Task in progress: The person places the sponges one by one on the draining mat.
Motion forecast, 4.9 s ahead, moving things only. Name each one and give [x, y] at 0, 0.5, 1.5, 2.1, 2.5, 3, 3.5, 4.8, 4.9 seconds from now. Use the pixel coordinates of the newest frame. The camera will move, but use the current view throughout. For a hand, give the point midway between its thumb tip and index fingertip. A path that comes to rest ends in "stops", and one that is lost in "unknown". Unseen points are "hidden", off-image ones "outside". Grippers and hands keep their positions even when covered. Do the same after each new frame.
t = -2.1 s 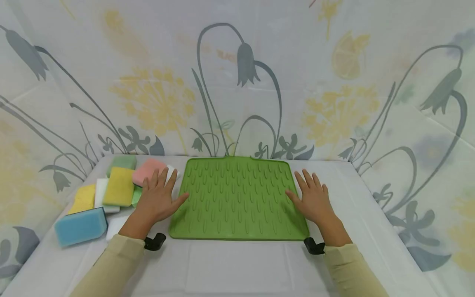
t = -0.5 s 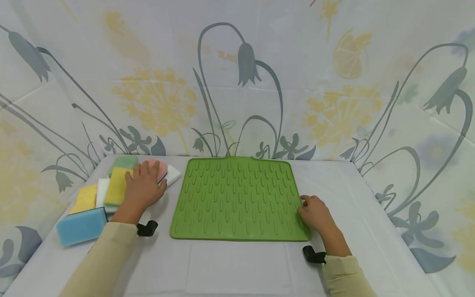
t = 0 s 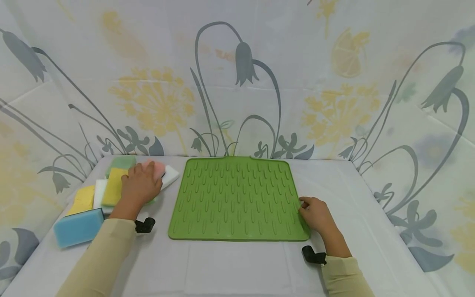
pink sponge: [151, 171] [153, 170] [179, 169] [195, 172] [207, 173] [221, 174] [233, 174] [263, 173] [265, 172]
left hand: [159, 169] [158, 171] [184, 169] [200, 171] [211, 172] [225, 173] [237, 172] [267, 171] [269, 171]

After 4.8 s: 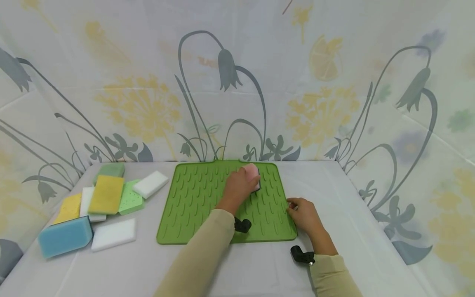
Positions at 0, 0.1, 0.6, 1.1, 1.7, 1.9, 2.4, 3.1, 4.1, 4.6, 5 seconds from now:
pink sponge: [250, 175] [253, 174] [260, 174] [266, 174] [268, 177] stops
left hand: [254, 172] [256, 172] [264, 171] [269, 172] [272, 178] [271, 174] [260, 172] [237, 175] [204, 176] [186, 175] [175, 177]

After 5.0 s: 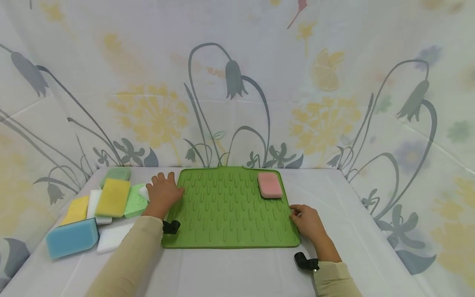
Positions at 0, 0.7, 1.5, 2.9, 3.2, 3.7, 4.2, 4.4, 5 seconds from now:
white rectangular sponge: [148, 190] [157, 186] [166, 182] [195, 191] [201, 195] [215, 199] [229, 202] [234, 203] [249, 207]
left hand: [180, 181] [170, 182] [170, 182] [198, 187] [204, 188] [218, 192] [232, 194] [238, 196] [252, 200]

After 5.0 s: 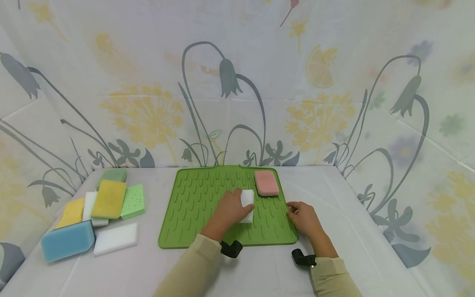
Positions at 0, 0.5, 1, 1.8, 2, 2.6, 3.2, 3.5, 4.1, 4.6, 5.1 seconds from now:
white rectangular sponge: [246, 205] [256, 208] [263, 210] [270, 211] stops
left hand: [249, 198] [260, 201] [267, 201] [273, 201] [274, 202] [273, 203] [266, 202] [255, 200] [228, 201] [204, 206] [173, 211]

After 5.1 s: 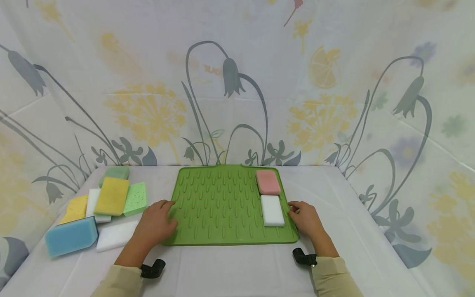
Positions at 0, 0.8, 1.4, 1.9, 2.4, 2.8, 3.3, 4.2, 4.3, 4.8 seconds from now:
white rectangular sponge: [117, 236] [120, 235] [123, 234] [135, 229] [151, 221] [164, 216] [181, 210] [206, 201] [208, 200] [219, 195]
left hand: [176, 209] [141, 221] [130, 231] [141, 225] [157, 217] [169, 211] [184, 203] [208, 193] [210, 192] [222, 189]

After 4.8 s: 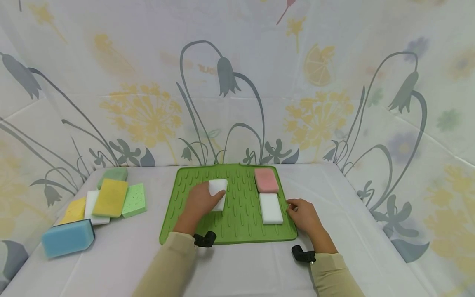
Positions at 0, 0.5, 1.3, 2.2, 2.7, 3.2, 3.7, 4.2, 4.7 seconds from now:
white rectangular sponge: [217, 194] [225, 189] [238, 183] [244, 182] stops
left hand: [220, 188] [229, 185] [242, 182] [250, 183] [252, 184] [250, 185] [249, 184] [240, 183] [228, 182]

